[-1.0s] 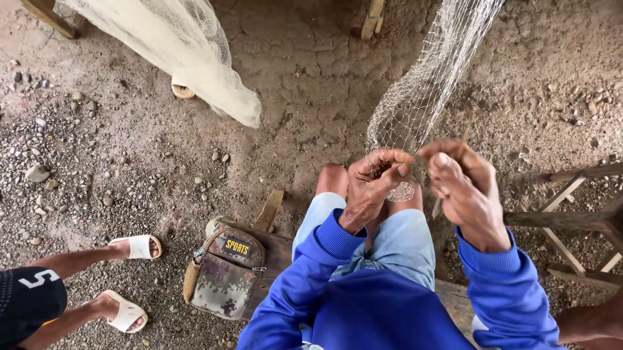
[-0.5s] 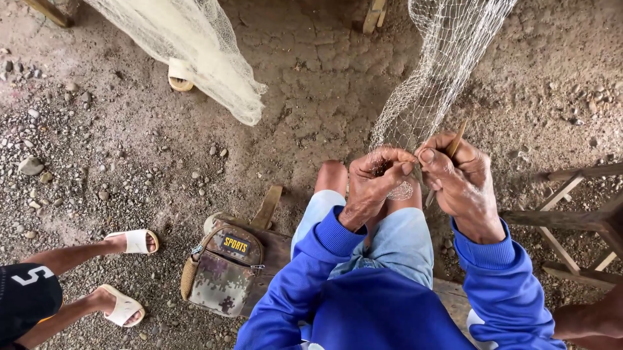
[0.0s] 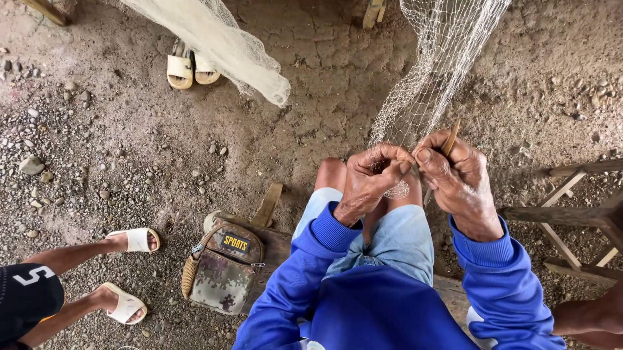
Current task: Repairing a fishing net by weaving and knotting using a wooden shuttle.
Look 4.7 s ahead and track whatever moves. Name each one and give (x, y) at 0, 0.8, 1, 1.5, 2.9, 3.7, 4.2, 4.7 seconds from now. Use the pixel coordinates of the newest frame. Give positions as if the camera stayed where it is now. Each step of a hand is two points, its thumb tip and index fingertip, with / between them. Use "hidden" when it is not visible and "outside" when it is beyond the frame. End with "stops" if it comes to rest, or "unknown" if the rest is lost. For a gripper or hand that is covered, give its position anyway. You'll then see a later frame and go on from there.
white mesh fishing net: (431, 83) (421, 76) (421, 76) (418, 80) (356, 49) (365, 49) (380, 50) (389, 69)
wooden netting shuttle: (442, 161) (464, 171) (470, 173) (477, 185) (481, 196) (475, 76) (421, 95) (557, 143)
left hand: (413, 163)/(412, 158) (397, 157)/(400, 149) (398, 158)/(400, 148) (401, 160)/(399, 150) (345, 138)/(357, 133) (352, 142)/(361, 138) (352, 140)/(360, 137) (358, 153)/(367, 155)
right hand: (420, 147)/(418, 155) (427, 169)/(417, 158) (441, 177)/(426, 173) (443, 200)/(426, 198) (492, 192)/(488, 192) (433, 88)/(425, 91) (403, 132)/(390, 145) outside

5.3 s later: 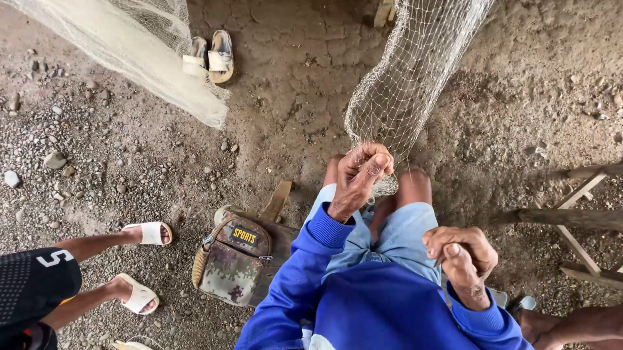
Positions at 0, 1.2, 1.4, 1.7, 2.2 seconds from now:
white mesh fishing net: (411, 83) (411, 74) (411, 73) (399, 69) (412, 66)
wooden netting shuttle: hidden hidden (322, 240) (367, 202) (431, 149)
left hand: (385, 158)/(388, 161) (383, 168)/(402, 168) (388, 170)/(402, 159) (394, 163)/(391, 146) (397, 148)/(393, 147)
right hand: (453, 246)/(439, 251) (321, 265)/(320, 250) (312, 236)/(303, 225) (388, 192)/(362, 196) (424, 146)/(426, 140)

